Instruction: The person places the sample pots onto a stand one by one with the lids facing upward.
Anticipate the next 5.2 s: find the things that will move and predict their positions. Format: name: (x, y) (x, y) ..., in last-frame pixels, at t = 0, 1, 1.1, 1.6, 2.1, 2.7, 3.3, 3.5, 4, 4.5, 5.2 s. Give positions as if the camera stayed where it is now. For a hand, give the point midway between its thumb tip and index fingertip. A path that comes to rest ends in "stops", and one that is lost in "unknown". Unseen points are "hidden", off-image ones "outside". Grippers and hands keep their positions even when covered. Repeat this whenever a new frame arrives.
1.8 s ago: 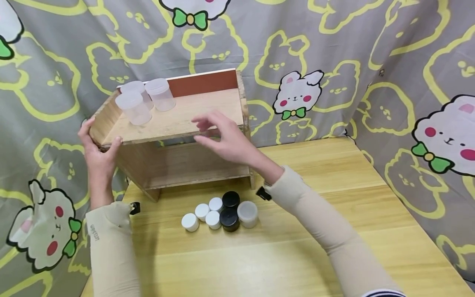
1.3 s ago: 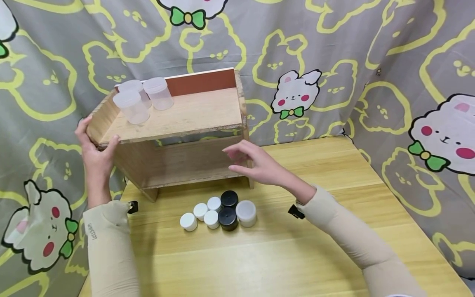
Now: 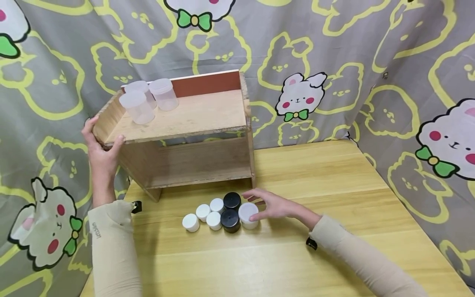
translucent plastic sample pot: (249, 214) (249, 213) (249, 211) (248, 202) (243, 194) (236, 178) (221, 161) (215, 153) (201, 134) (186, 116) (176, 101)
right hand: (246, 208) (248, 215) (247, 213) (245, 204) (241, 194) (233, 177) (217, 160) (212, 151) (198, 132) (182, 111) (172, 95)

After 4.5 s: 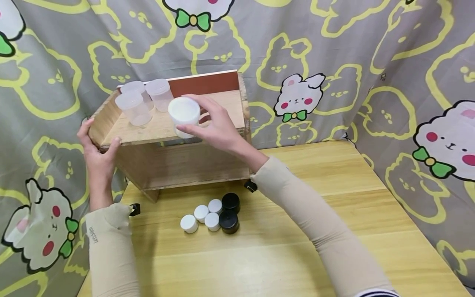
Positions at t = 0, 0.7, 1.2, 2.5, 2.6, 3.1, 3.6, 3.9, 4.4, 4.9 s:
translucent plastic sample pot: (185, 116) (175, 101) (169, 101) (159, 104) stops
right hand: (180, 111) (170, 95) (164, 95) (165, 98) (165, 98) (168, 95) (171, 94) (172, 110) (191, 167) (226, 189)

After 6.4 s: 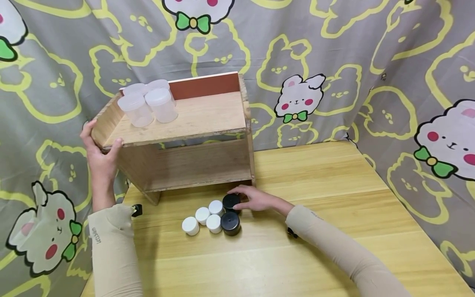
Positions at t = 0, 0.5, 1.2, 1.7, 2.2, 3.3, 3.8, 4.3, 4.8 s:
black sample pot: (232, 203) (233, 202) (229, 197) (226, 186) (219, 176) (196, 125) (192, 108) (187, 98) (184, 94)
right hand: (230, 202) (231, 200) (228, 194) (225, 184) (219, 172) (196, 118) (192, 99) (186, 90) (182, 84)

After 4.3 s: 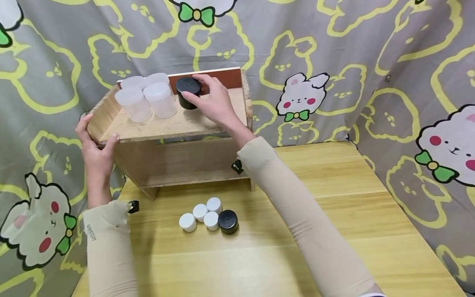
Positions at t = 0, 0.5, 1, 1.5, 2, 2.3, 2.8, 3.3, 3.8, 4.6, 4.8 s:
right hand: (187, 84) (184, 78) (183, 78) (186, 78) (186, 78) (187, 79) (187, 77) (177, 103) (200, 154) (224, 194) (225, 205)

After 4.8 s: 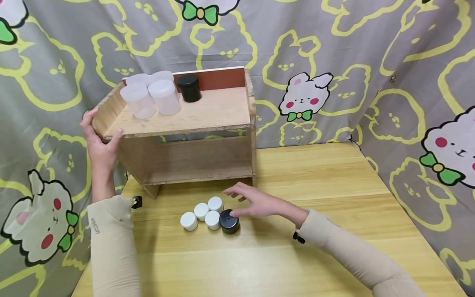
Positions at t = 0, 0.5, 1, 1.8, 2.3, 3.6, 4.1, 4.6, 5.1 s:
black sample pot: (229, 221) (229, 221) (229, 222) (228, 209) (225, 193) (214, 142) (205, 123) (198, 102) (190, 95)
right hand: (227, 205) (229, 215) (228, 225) (227, 211) (224, 194) (214, 139) (203, 119) (196, 96) (188, 88)

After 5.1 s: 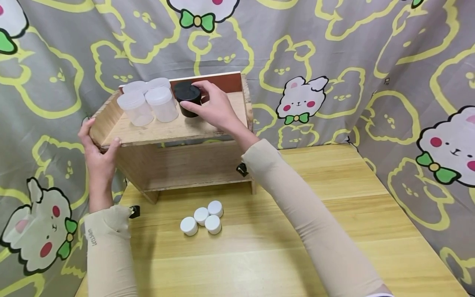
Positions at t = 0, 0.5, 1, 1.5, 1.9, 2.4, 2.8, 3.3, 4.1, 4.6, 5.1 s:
right hand: (187, 93) (183, 95) (183, 95) (183, 96) (184, 96) (186, 92) (190, 110) (199, 167) (215, 207) stops

